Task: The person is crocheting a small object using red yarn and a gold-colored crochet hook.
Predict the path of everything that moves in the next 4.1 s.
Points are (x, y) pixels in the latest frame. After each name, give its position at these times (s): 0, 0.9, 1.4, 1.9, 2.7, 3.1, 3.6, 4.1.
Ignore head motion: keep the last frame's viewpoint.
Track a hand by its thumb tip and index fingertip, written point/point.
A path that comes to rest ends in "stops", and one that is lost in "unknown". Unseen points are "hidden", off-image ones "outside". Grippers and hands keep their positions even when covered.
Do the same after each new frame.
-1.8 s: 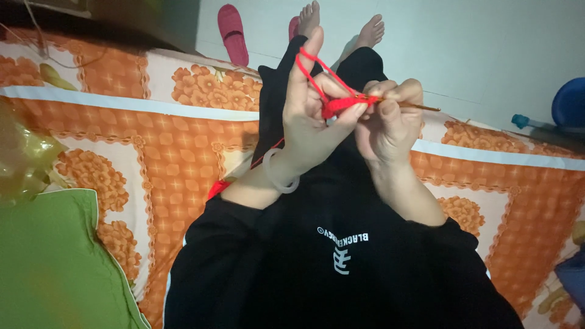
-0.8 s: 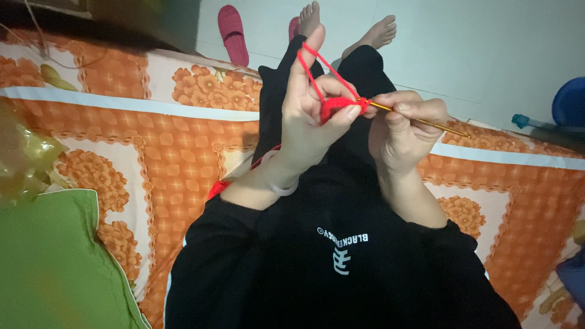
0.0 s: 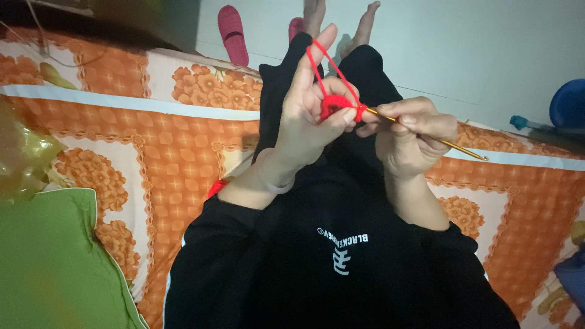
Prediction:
gold crochet hook: (424, 133) (436, 107) (401, 94) (415, 118) (415, 149) (423, 153) (427, 150) (420, 169)
red crochet piece: (339, 106) (347, 105) (346, 105) (350, 116) (362, 150) (362, 151) (363, 148) (352, 163)
left hand: (356, 109)/(328, 31) (360, 112)/(367, 33) (362, 110)/(348, 38) (368, 121)/(344, 54) (372, 154)/(353, 96) (365, 152)/(352, 97) (359, 149)/(350, 100) (367, 164)/(359, 115)
right hand: (399, 126)/(404, 119) (414, 107)/(416, 104) (397, 95)/(398, 95) (386, 115)/(397, 112) (399, 149)/(402, 146) (402, 149)/(409, 145) (408, 148)/(413, 144) (393, 164)/(405, 161)

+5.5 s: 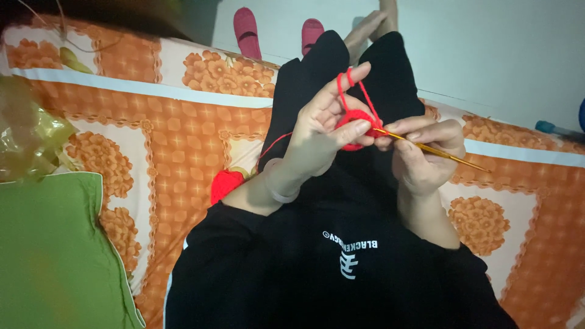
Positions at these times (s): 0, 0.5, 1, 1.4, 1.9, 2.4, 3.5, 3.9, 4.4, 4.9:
gold crochet hook: (430, 149) (435, 148) (406, 151) (414, 145) (418, 123) (416, 117) (429, 146) (421, 158) (415, 162) (399, 158)
red crochet piece: (357, 125) (362, 124) (355, 127) (351, 127) (352, 119) (351, 121) (346, 121) (346, 122) (350, 122) (353, 120)
left hand: (370, 124)/(364, 68) (375, 128)/(371, 74) (368, 130)/(358, 78) (366, 133)/(351, 77) (356, 113)/(346, 70) (354, 115)/(348, 73) (354, 118)/(342, 81) (353, 123)/(339, 84) (360, 127)/(338, 83) (355, 113)/(338, 66)
right hand: (400, 142)/(413, 138) (405, 141)/(416, 138) (382, 139)/(399, 139) (383, 133)/(398, 138) (391, 116)/(401, 117) (393, 116)/(401, 116) (384, 130)/(398, 129) (381, 134)/(393, 134) (376, 132)/(382, 141) (384, 128)/(381, 134)

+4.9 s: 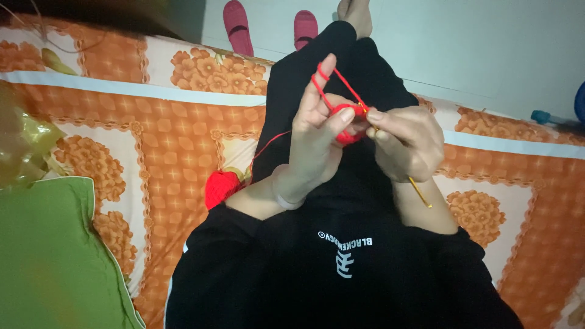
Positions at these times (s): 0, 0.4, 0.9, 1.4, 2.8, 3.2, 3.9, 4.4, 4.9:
gold crochet hook: (396, 157) (386, 152) (409, 150) (419, 129) (413, 130) (404, 136) (397, 140) (409, 131) (417, 125)
red crochet piece: (347, 117) (345, 108) (337, 110) (338, 111) (351, 120) (348, 116) stops
left hand: (350, 111)/(331, 60) (354, 118)/(314, 77) (346, 115)/(316, 71) (342, 108)/(322, 60) (358, 122)/(336, 76) (355, 115)/(333, 66) (355, 111)/(323, 67) (353, 108)/(330, 57) (353, 109)/(336, 58)
right hand: (380, 126)/(377, 132) (367, 119)/(366, 127) (371, 120)/(376, 124) (382, 124)/(392, 118) (378, 114)/(388, 116) (373, 119)/(384, 120) (360, 110)/(374, 115) (380, 114)/(391, 116) (385, 115)/(396, 114)

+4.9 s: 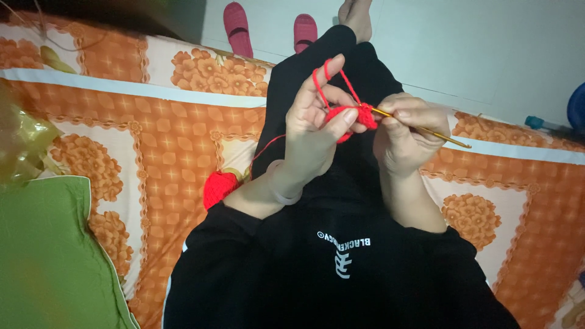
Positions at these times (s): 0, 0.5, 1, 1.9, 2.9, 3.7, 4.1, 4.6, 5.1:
gold crochet hook: (418, 128) (424, 129) (420, 131) (417, 142) (426, 108) (410, 137) (418, 128) (421, 132) (423, 116)
red crochet piece: (351, 116) (344, 119) (341, 116) (339, 116) (343, 119) (344, 121) (349, 126) (353, 126) (355, 118)
left hand: (355, 112)/(339, 62) (353, 117)/(335, 66) (357, 118)/(336, 66) (357, 119)/(343, 66) (354, 125)/(364, 71) (366, 127)/(348, 77) (366, 130)/(349, 86) (370, 131)/(350, 86) (362, 120)/(352, 73)
right hand: (387, 118)/(397, 117) (392, 119)/(397, 114) (386, 121)/(392, 117) (391, 129)/(390, 127) (401, 113)/(403, 110) (369, 128)/(387, 129) (374, 119)/(389, 120) (380, 119)/(395, 123) (386, 109)/(400, 110)

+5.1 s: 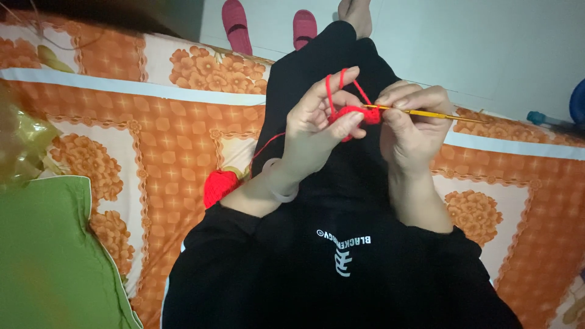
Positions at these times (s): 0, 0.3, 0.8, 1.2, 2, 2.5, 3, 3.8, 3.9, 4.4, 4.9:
gold crochet hook: (423, 113) (430, 113) (428, 110) (429, 111) (406, 122) (428, 103) (425, 119) (421, 120) (422, 118) (428, 119) (427, 147)
red crochet piece: (355, 116) (355, 117) (349, 118) (346, 118) (348, 117) (371, 119) (356, 123) (352, 122) (351, 122) (348, 121) (341, 119)
left hand: (362, 118)/(351, 70) (358, 118)/(351, 69) (348, 112)/(349, 68) (345, 112)/(345, 70) (355, 119)/(349, 77) (337, 106)/(343, 78) (367, 125)/(327, 63) (351, 115)/(329, 56) (350, 115)/(328, 57) (349, 114)/(329, 58) (349, 118)/(325, 68)
right hand: (386, 107)/(400, 107) (393, 107)/(405, 108) (391, 108)/(401, 106) (387, 112)/(398, 110) (368, 124)/(382, 119) (404, 106)/(411, 103) (385, 116)/(396, 113) (385, 116)/(397, 113) (386, 114)/(398, 111) (382, 118)/(391, 115) (373, 123)/(383, 124)

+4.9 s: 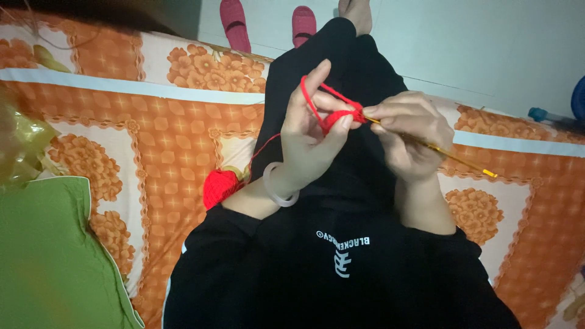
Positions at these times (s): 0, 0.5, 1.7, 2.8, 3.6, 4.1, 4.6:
gold crochet hook: (430, 146) (415, 154) (388, 158) (425, 120) (411, 128) (424, 121) (434, 98)
red crochet piece: (342, 118) (346, 117) (349, 116) (343, 119) (349, 125) (354, 116) (363, 112)
left hand: (349, 117)/(325, 66) (353, 122)/(318, 74) (361, 129)/(319, 95) (344, 115)/(318, 59) (360, 128)/(336, 77) (356, 122)/(336, 74) (342, 105)/(335, 48)
right hand: (374, 122)/(384, 124) (377, 128)/(380, 127) (362, 117)/(365, 126) (386, 119)/(391, 114) (376, 115)/(384, 114) (382, 110)/(391, 110) (398, 95)/(403, 91)

